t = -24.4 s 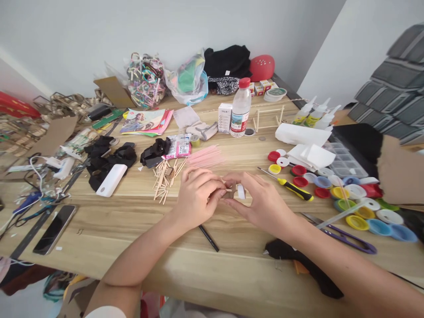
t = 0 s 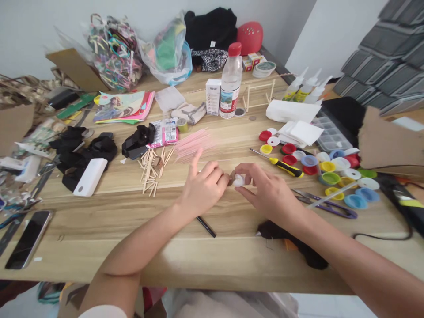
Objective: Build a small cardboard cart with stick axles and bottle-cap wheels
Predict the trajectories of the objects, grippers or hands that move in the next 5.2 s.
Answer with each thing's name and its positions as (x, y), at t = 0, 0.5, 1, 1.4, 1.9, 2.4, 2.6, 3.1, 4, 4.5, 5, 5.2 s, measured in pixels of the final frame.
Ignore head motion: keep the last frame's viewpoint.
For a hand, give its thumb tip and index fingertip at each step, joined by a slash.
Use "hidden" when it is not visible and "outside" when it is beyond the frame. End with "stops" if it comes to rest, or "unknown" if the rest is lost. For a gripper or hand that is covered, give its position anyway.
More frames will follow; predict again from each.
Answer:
cardboard strip with stick axle: (231, 179) (231, 180) (231, 181) (229, 182) (221, 183) (223, 183) (226, 182) (226, 181) (220, 181) stops
white bottle cap: (239, 180) (237, 180) (239, 181) (237, 181) (237, 182) (234, 182) (235, 181) (234, 181) (228, 178) stops
left hand: (225, 174)/(222, 181) (223, 175)/(222, 181) (224, 177)/(224, 182) (223, 180)/(225, 183) (205, 187)/(208, 170) (224, 184)/(225, 170) (230, 183)/(231, 171) (226, 180)/(229, 178) (221, 182)/(222, 181) (224, 182)/(223, 181) stops
right hand: (239, 182)/(233, 176) (234, 182)/(235, 179) (237, 182)/(235, 183) (237, 183)/(231, 182) (236, 184)/(233, 184) (233, 183)/(230, 183) (229, 183)/(231, 183) (233, 182)/(232, 184) (229, 181)/(225, 179) (227, 183)/(231, 175) (222, 182)/(231, 176) (222, 182)/(230, 175)

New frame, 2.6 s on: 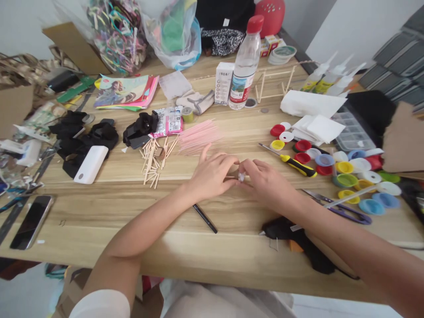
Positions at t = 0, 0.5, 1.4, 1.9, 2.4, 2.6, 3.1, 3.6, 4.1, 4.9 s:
cardboard strip with stick axle: (231, 178) (231, 177) (224, 176) stops
white bottle cap: (241, 177) (240, 177) (234, 174) stops
left hand: (235, 179)/(237, 166) (231, 175)/(234, 173) (225, 177)/(227, 175) (229, 177)/(228, 175) (230, 178)/(228, 175) (231, 178)/(228, 175) (231, 177)/(229, 176) (230, 177)/(229, 176) (230, 177)/(230, 176) (228, 179)/(230, 172)
right hand: (234, 178)/(237, 178) (238, 178)/(238, 180) (234, 176)/(230, 175) (232, 178)/(237, 170) (227, 178)/(236, 171) (227, 177)/(236, 170) (229, 178)/(235, 172) (233, 179)/(234, 172) (233, 179)/(232, 171) (232, 177)/(224, 167)

